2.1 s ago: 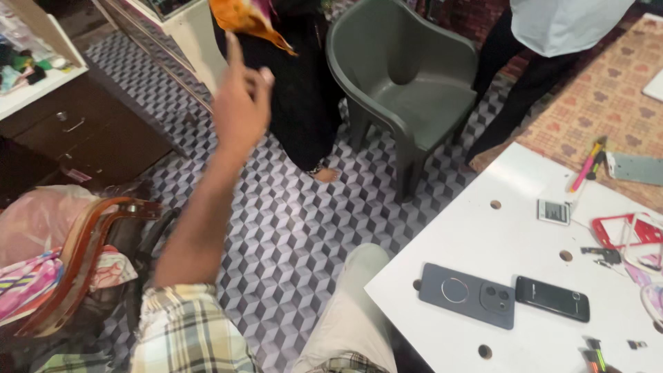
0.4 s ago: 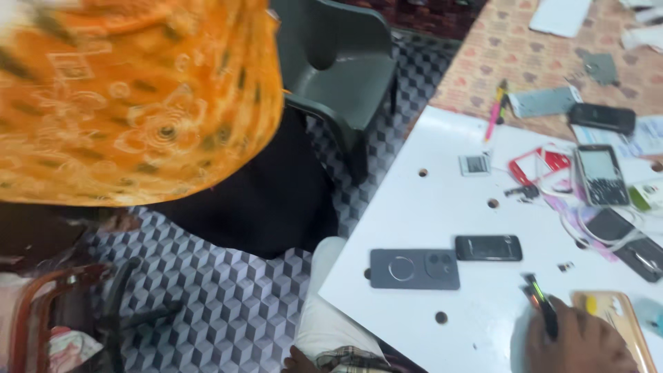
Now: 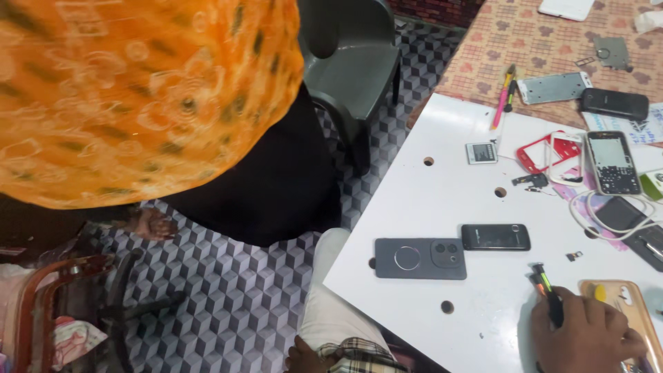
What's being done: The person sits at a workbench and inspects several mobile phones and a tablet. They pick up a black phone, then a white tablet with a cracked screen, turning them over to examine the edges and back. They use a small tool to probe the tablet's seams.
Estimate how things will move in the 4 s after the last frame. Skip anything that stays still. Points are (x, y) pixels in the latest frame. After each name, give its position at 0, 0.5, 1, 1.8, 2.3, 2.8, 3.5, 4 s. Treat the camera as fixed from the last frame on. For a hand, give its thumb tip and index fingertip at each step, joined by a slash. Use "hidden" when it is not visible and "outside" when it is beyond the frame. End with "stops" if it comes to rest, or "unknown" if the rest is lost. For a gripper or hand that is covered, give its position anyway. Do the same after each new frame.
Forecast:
blue-gray smartphone with ring: (421, 258) (421, 258) (421, 258) (450, 258) (431, 232) (423, 231) stops
black keypad phone: (495, 237) (495, 237) (495, 237) (495, 237) (495, 237) (503, 237) (495, 204) (495, 204)
left hand: (344, 353)/(292, 333) (348, 357)/(301, 335) (341, 348)/(294, 332) (442, 285)/(439, 235) (430, 256)/(415, 216) (489, 273)/(501, 253) (474, 286)/(480, 257) (443, 287)/(446, 270)

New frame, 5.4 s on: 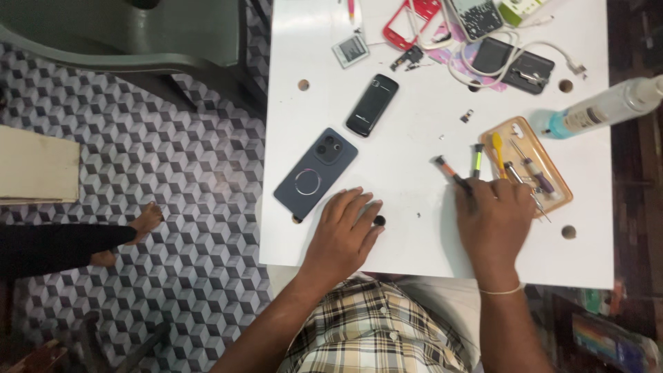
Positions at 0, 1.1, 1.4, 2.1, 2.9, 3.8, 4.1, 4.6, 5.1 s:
orange and black screwdriver: (453, 175) (463, 183) (463, 183) (461, 180) (495, 177) (478, 178) (510, 205) (492, 205) (520, 207)
green and black screwdriver: (477, 168) (490, 173) stops
left hand: (381, 231)/(378, 205) (387, 240)/(380, 214) (386, 239)/(380, 214) outside outside (294, 170)/(285, 127) (416, 225)/(412, 198) (351, 209)/(345, 185) (380, 217)/(377, 185)
right hand: (460, 194)/(470, 188) (483, 186)/(489, 183) (486, 191)/(491, 186) (466, 187)/(473, 182) (494, 189)/(502, 191) (483, 188)/(490, 200) (477, 207)/(486, 206) (474, 210)/(476, 197) (485, 216)/(487, 199)

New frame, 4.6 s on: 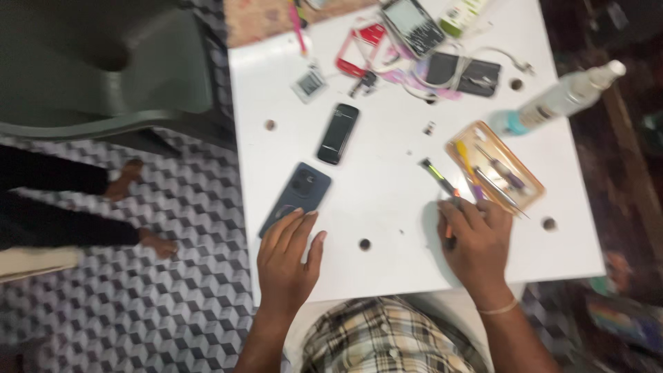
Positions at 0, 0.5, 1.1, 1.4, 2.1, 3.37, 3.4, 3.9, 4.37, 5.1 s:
orange and black screwdriver: (451, 223) (473, 225) (477, 206) (478, 204) (484, 204) (487, 206) (487, 206) (486, 205) (492, 203) (494, 193)
left hand: (327, 235)/(317, 212) (354, 241)/(346, 209) (378, 255)/(377, 238) (370, 260)/(370, 249) (371, 266)/(371, 256) stops
right hand: (449, 219)/(448, 206) (460, 224)/(458, 208) (463, 208)/(468, 203) (465, 208)/(469, 207) (479, 212)/(479, 210) (479, 206)/(485, 207) (479, 206)/(485, 207) (482, 207)/(487, 200) (481, 202)/(485, 190) (481, 196)/(485, 185)

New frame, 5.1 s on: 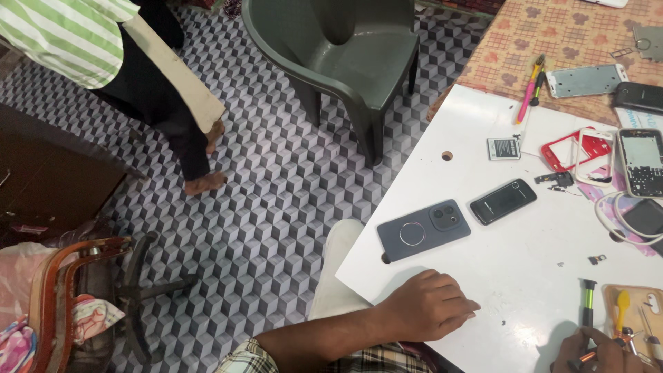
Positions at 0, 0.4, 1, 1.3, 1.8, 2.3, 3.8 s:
orange and black screwdriver: (598, 349) (601, 351) (602, 348) (603, 350) (601, 349) (589, 359) outside
left hand: (467, 319)/(473, 310) (468, 319)/(474, 310) (470, 318)/(474, 309) (469, 318)/(474, 309) (470, 319)/(474, 310) (468, 319)/(471, 311) outside
right hand: (580, 342)/(592, 336) (580, 336)/(593, 342) (586, 337)/(599, 337) (583, 328)/(595, 331) (580, 323)/(591, 329) (574, 340)/(583, 341) outside/(602, 368)

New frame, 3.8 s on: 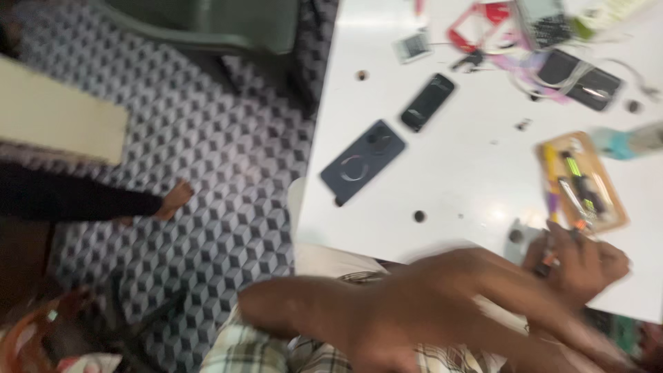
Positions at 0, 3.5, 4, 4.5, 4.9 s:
blue-gray smartphone with ring: (363, 161) (349, 166) (347, 168) (348, 172) (349, 165)
orange and black screwdriver: (559, 250) hidden hidden hidden (532, 253)
left hand: (435, 342)/(463, 306) (356, 202)/(318, 165) (356, 203)/(319, 167) (358, 207)/(321, 170) (355, 201)/(320, 167)

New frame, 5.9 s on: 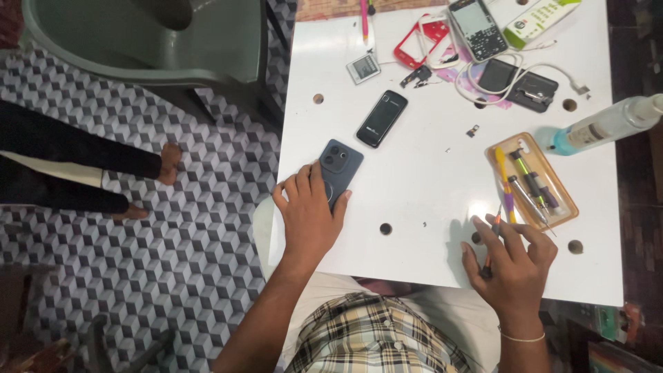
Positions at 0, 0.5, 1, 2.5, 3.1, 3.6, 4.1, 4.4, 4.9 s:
black keypad phone: (381, 118) (381, 118) (377, 118) (412, 149) (412, 145) (422, 147) (423, 150) stops
orange and black screwdriver: (492, 243) (492, 243) (488, 243) (451, 151) (447, 149) (450, 149) (457, 150) (445, 150) (472, 130)
left hand: (348, 194)/(315, 162) (346, 188)/(312, 158) (394, 130)/(381, 101) (415, 152)/(415, 137) (414, 165)/(411, 131) (421, 169)/(420, 131) (423, 172)/(420, 136) (421, 176)/(420, 140) (424, 171)/(427, 134)
right hand: (466, 243)/(477, 221) (467, 240)/(480, 219) (471, 238)/(479, 218) (432, 149)/(430, 137) (425, 157)/(426, 132) (422, 150)/(431, 143) (441, 134)/(432, 148) (414, 155)/(423, 138) (459, 127)/(453, 138)

